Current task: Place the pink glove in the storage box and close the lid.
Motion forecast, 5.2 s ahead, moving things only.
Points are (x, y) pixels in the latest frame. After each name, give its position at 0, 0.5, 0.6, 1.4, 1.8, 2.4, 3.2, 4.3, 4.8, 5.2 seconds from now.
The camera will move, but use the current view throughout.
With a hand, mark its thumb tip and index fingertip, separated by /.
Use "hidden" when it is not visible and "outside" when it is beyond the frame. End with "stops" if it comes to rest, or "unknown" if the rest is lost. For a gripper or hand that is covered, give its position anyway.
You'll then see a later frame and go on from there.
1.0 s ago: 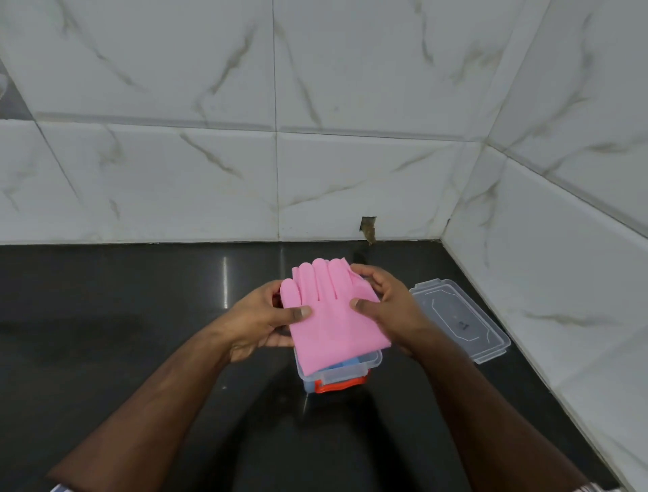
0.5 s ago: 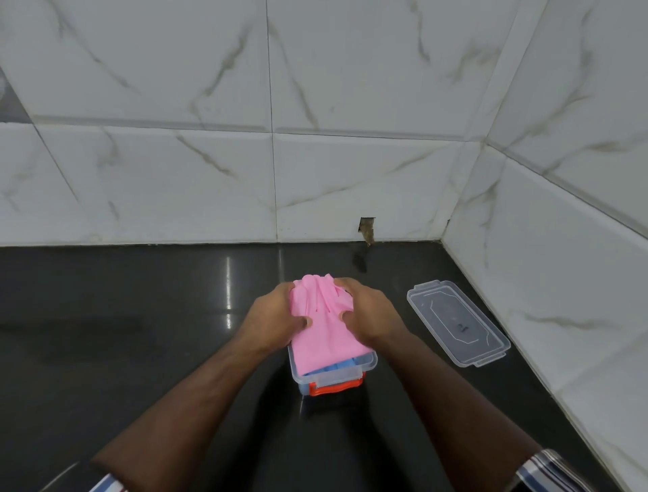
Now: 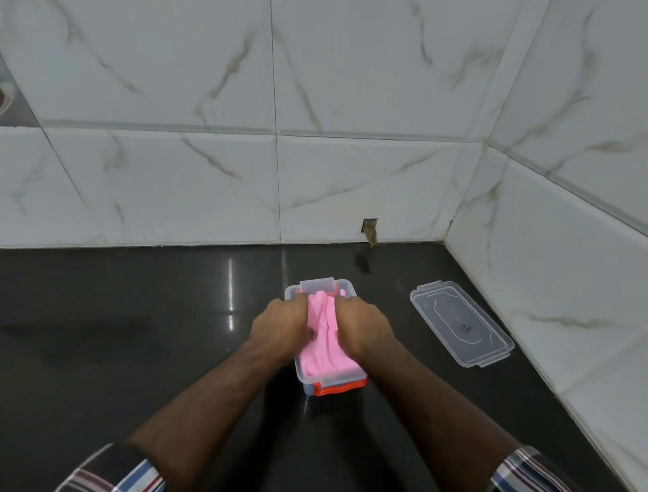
pink rubber glove: (324, 335) (331, 336) (332, 336) (334, 338) (331, 337) (322, 335) (323, 322) (301, 340) (301, 364) (296, 352)
clear plastic storage box: (327, 340) (327, 340) (327, 340) (327, 340) (327, 340) (327, 340) (327, 340) (297, 345) (294, 371) (294, 362)
left hand: (313, 331)/(303, 299) (313, 348)/(310, 316) (313, 352)/(305, 321) (318, 353)/(323, 313) (317, 369)/(316, 327) (308, 333)/(304, 310) (304, 334)/(299, 318) (260, 327)/(277, 326) (307, 315)/(311, 317) (404, 326)/(401, 317)
right hand: (338, 317)/(339, 301) (360, 351)/(348, 319) (358, 350)/(347, 318) (354, 347)/(338, 314) (352, 357)/(344, 323) (322, 353)/(318, 336) (307, 369)/(310, 344) (317, 314)/(308, 303) (327, 318)/(320, 321) (427, 339)/(425, 338)

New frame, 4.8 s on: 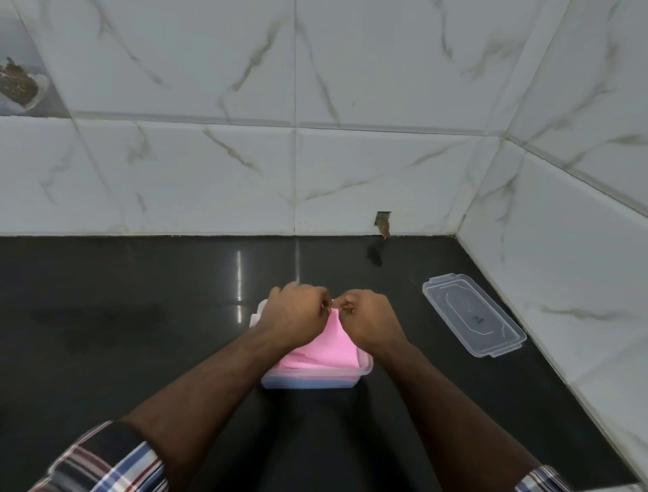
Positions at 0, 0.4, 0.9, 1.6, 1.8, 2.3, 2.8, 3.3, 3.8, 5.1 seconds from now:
pink rubber glove: (320, 348) (315, 336) stops
clear plastic lid: (474, 314) (474, 314) (408, 317) (380, 293) (365, 268) (315, 313) (311, 331) stops
left hand: (324, 302)/(328, 304) (419, 315)/(415, 306) (392, 300)/(387, 297) (349, 265)/(335, 288) (314, 233)/(320, 265) (259, 284)/(266, 283) (258, 312)/(268, 309) (304, 323)/(287, 292) (307, 329)/(288, 294) (303, 371)/(298, 349)
right hand: (344, 306)/(336, 308) (441, 328)/(438, 327) (449, 339)/(437, 326) (424, 306)/(428, 297) (435, 263)/(421, 274) (371, 291)/(367, 283) (357, 311)/(355, 303) (345, 312)/(355, 288) (343, 317)/(354, 294) (330, 368)/(325, 355)

